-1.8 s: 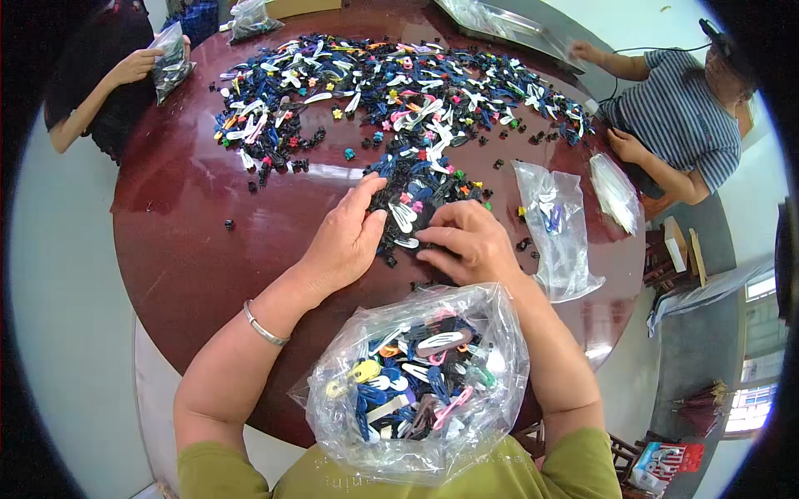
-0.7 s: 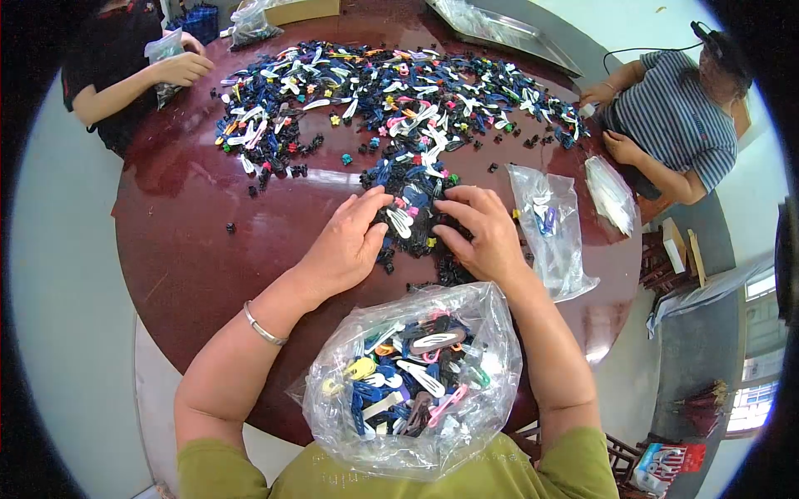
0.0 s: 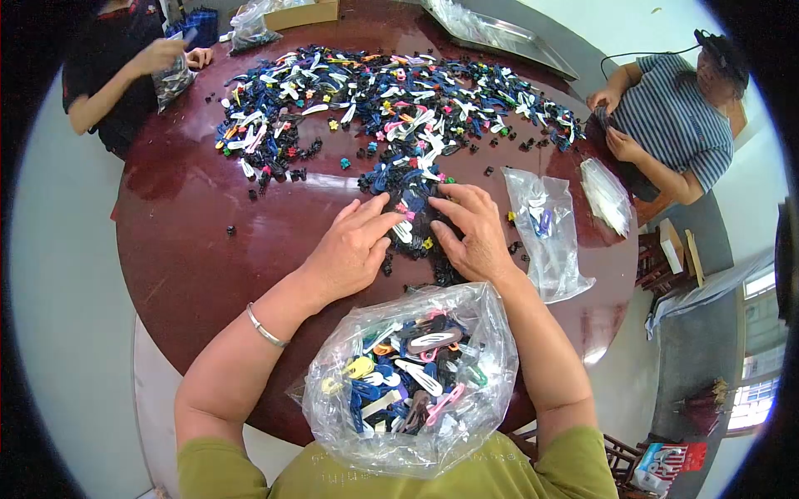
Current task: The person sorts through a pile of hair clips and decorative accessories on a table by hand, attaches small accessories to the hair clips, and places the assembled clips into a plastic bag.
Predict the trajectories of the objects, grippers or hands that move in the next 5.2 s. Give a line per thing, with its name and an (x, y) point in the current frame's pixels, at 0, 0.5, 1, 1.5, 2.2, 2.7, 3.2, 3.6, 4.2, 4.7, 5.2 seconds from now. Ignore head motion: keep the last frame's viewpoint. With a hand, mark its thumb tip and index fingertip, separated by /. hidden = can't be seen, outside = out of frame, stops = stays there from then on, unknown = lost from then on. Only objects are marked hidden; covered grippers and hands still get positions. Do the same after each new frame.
white snap hair clip: (402, 232) (402, 232) (402, 232) (409, 233) (436, 369) (436, 369) (436, 369) (436, 369) hidden hidden hidden
white snap hair clip: (406, 226) (406, 226) (406, 226) (406, 226) (406, 226) (406, 226) (406, 226) (408, 233) (412, 240) (412, 239) (462, 274)
black snap hair clip: (427, 215) (462, 205) hidden hidden hidden hidden hidden hidden hidden hidden hidden
black snap hair clip: hidden hidden hidden hidden (428, 225) (448, 221) (439, 380) stops
left hand: (381, 241)/(399, 215) (381, 242)/(393, 218) (385, 241)/(396, 219) (386, 241)/(394, 216) (388, 242)/(401, 216) (386, 238)/(395, 214) (389, 245)/(399, 228) (390, 244)/(392, 231) (390, 238)/(400, 225) (389, 238)/(399, 225) (376, 227)/(388, 213)
right hand: (439, 226)/(438, 201) (478, 205)/(478, 196) (423, 247)/(420, 229) (430, 237)/(435, 229) (436, 228)/(441, 209) (464, 214)/(464, 206) (444, 231)/(442, 214) (449, 230)/(454, 222) (445, 251)/(439, 241) (426, 248)/(427, 236) (476, 259)/(476, 262)

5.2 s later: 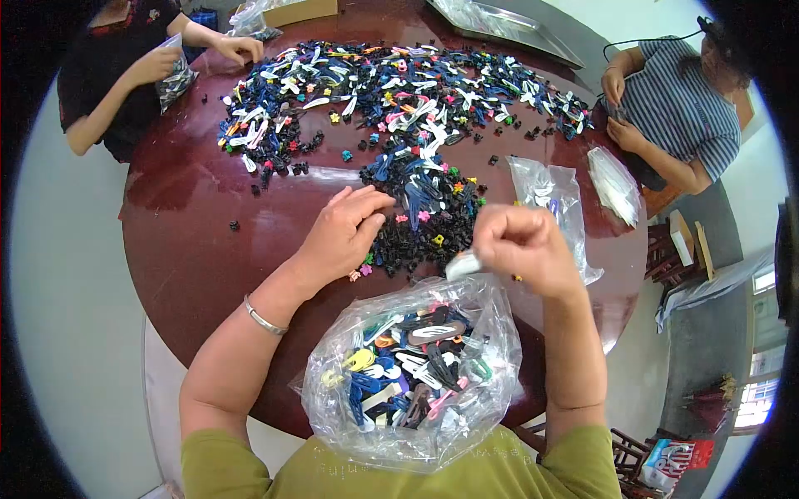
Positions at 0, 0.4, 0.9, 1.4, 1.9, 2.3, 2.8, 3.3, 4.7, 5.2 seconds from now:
white snap hair clip: (463, 264) (445, 370) (445, 370) (445, 370) (445, 370) (445, 370) (445, 370) hidden hidden hidden
black snap hair clip: hidden hidden (402, 233) (400, 229) (408, 227) (449, 252) hidden hidden hidden hidden
left hand: (378, 219)/(389, 204) (380, 233)/(393, 218) (382, 235)/(388, 223) (381, 231)/(390, 213) (388, 224)/(389, 207) (380, 220)/(381, 208) (387, 238)/(387, 226) (390, 241)/(389, 233) (407, 248)/(405, 245) (386, 254)/(368, 194)
right hand: (476, 249)/(476, 252) (427, 239)/(423, 230) (418, 246)/(416, 230) (415, 245)/(415, 230) (427, 231)/(435, 229) (466, 247)/(471, 253) (429, 242)/(430, 233) (435, 235)/(436, 226) (429, 252)/(428, 247) (449, 248)/(450, 226)

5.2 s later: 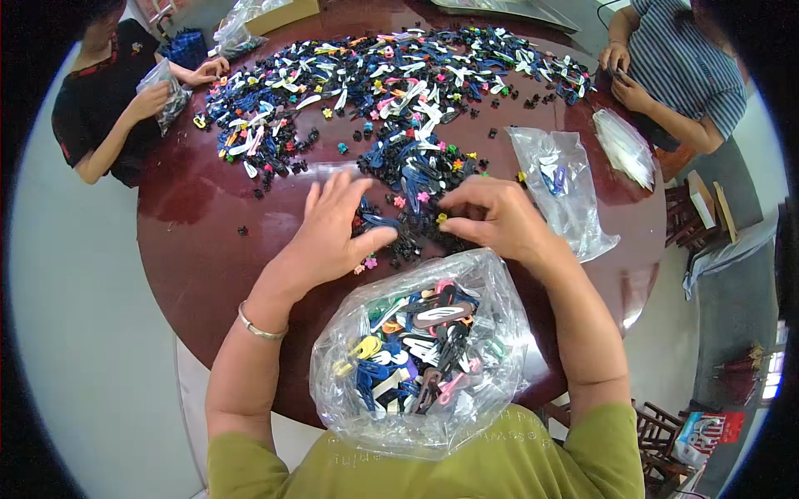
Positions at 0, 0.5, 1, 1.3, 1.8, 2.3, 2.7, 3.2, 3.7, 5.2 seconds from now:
heap of small black claw clips and flower accessories: (415, 220) (433, 214) (435, 198) (424, 174) (424, 176) (415, 185) (427, 180) stops
small clear plastic bag with a few clips: (559, 191) (559, 191) (559, 191) (559, 191) (559, 191) (559, 191) (559, 191) (559, 191) (559, 187) (457, 89)
left hand: (387, 240)/(364, 183) (366, 291)/(347, 204) (431, 250)/(400, 166) (411, 196)/(375, 144) (407, 212)/(408, 168) (388, 238)/(369, 194) (396, 211)/(393, 189) (419, 218)/(415, 212) (387, 190)/(383, 190) (383, 185)/(379, 181)
right hand: (450, 227)/(449, 205) (496, 258)/(504, 239) (451, 244)/(457, 219) (453, 199)/(456, 169) (439, 217)/(438, 194) (459, 199)/(463, 190) (464, 184)/(462, 172) (447, 195)/(447, 184) (557, 221)/(597, 173) (526, 101)/(500, 50)

